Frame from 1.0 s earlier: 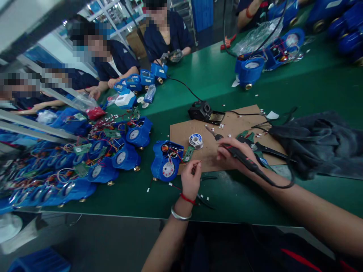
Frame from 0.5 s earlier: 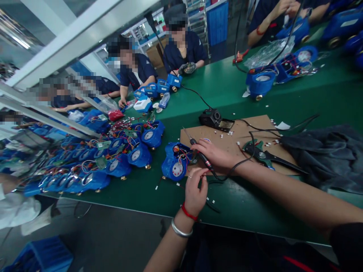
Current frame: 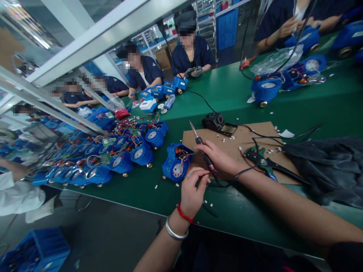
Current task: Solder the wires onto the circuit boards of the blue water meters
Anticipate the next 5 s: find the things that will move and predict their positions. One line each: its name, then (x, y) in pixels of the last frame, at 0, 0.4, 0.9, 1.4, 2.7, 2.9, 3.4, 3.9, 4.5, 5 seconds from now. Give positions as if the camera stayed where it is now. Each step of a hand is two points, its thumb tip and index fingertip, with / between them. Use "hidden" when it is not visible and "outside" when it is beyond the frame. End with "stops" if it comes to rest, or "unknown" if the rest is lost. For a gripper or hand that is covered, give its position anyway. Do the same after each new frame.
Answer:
black soldering iron: (206, 156) (203, 158) (204, 161) (207, 163) (215, 151) (216, 150) (216, 147) stops
blue water meter: (177, 162) (179, 162) (180, 161) (183, 156) (182, 145) stops
left hand: (205, 177)/(209, 174) (166, 160)/(168, 156) (172, 161)/(174, 160) (173, 155)/(175, 153) (197, 148)/(202, 145) (199, 148)/(203, 145) (198, 145)/(201, 142) (197, 146)/(198, 144) (198, 147)/(200, 146) (198, 151)/(200, 151)
right hand: (206, 157)/(194, 150) (207, 160)/(193, 155) (212, 168)/(192, 157) (211, 161)/(193, 154) (210, 152)/(205, 144) (213, 150)/(207, 141) (213, 146)/(207, 137) (212, 146)/(207, 137) (211, 146)/(207, 137) (211, 147)/(208, 134)

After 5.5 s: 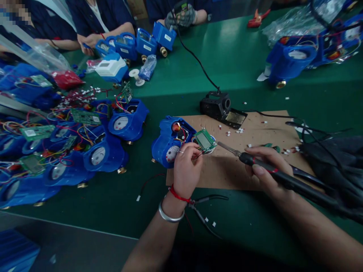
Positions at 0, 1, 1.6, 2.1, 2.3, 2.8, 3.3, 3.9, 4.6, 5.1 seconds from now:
black soldering iron: (272, 171) (261, 171) (264, 167) (223, 152) (220, 151) (220, 151) (254, 163) (265, 165) (262, 164) (261, 163)
right hand: (250, 169)/(247, 154) (240, 170)/(237, 159) (244, 165)/(245, 156) (209, 154)/(209, 136) (209, 151)/(205, 134) (210, 151)/(206, 135) (231, 157)/(231, 138) (248, 163)/(248, 157) (245, 162)/(245, 157) (244, 161)/(243, 157)

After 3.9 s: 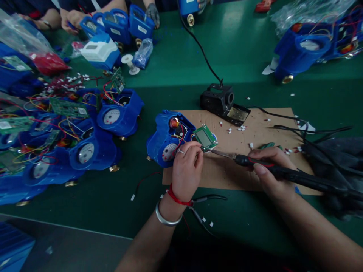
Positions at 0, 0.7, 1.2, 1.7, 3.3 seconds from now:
black soldering iron: (272, 169) (268, 168) (267, 166) (277, 165) (270, 97)
blue water meter: (168, 138) (168, 138) (168, 138) (168, 138) (165, 131)
left hand: (200, 153)/(204, 155) (200, 152)/(205, 152) (200, 153)/(205, 152) (201, 153)/(205, 152) (145, 135)/(146, 127)
right hand: (253, 165)/(252, 159) (249, 164)/(248, 158) (247, 163)/(246, 158) (262, 163)/(258, 156) (230, 149)/(223, 144)

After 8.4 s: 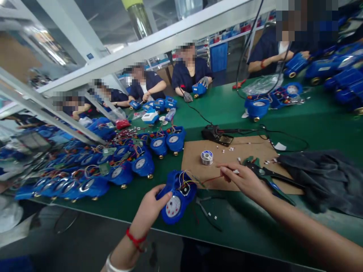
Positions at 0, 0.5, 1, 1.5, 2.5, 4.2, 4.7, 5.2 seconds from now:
blue water meter: (177, 196) (173, 174) (176, 176) (174, 175) hidden (184, 166) (182, 165) (180, 165)
green circuit board with display: (198, 182) (190, 175) (192, 175) (193, 171) (194, 162) (206, 155) (204, 160) (203, 164)
left hand: (172, 191)/(170, 186) (168, 173)/(165, 171) (175, 176)/(166, 163) (197, 189)/(202, 184) unknown
right hand: (223, 169)/(217, 169) (205, 189)/(200, 189) (208, 192)/(201, 190) (213, 187)/(204, 182) (191, 172)/(194, 157) (206, 162)/(203, 154) unknown

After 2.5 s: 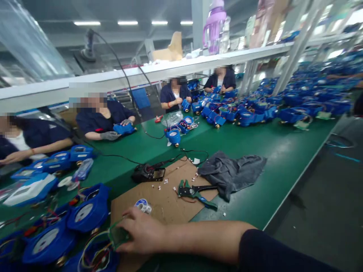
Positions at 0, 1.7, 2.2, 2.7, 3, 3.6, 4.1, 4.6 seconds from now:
black soldering iron: (161, 164) (161, 164) (161, 164) (161, 164) (161, 164) (161, 166) (168, 169) (149, 222)
blue water meter: hidden (109, 249) (105, 251) (100, 253) stops
green circuit board with display: (119, 236) (136, 212) (135, 220) (134, 228) (135, 229) (134, 227) stops
right hand: (112, 261)/(117, 229) (137, 222)/(131, 214) unknown

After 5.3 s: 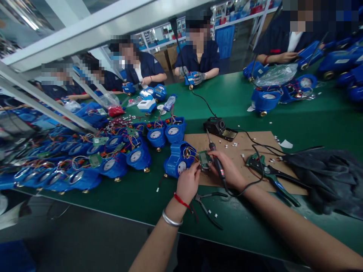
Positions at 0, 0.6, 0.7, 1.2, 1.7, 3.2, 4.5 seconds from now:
black soldering iron: (217, 162) (243, 180) (242, 182) (240, 181) (242, 181) (240, 182) (233, 124)
black-handled cutting pliers: (206, 203) (206, 203) (206, 203) (206, 203) (206, 203) (206, 203) (219, 196)
left hand: (199, 171)/(201, 163) (200, 172)/(200, 162) (200, 172)/(200, 162) (199, 171)/(199, 161) (198, 171)/(198, 160) (198, 172)/(195, 158) (221, 207)/(222, 184)
right hand: (212, 165)/(209, 155) (226, 176)/(226, 170) (225, 178)/(227, 172) (224, 178)/(226, 174) (226, 179)/(227, 174) (224, 178)/(225, 174) (219, 126)/(221, 125)

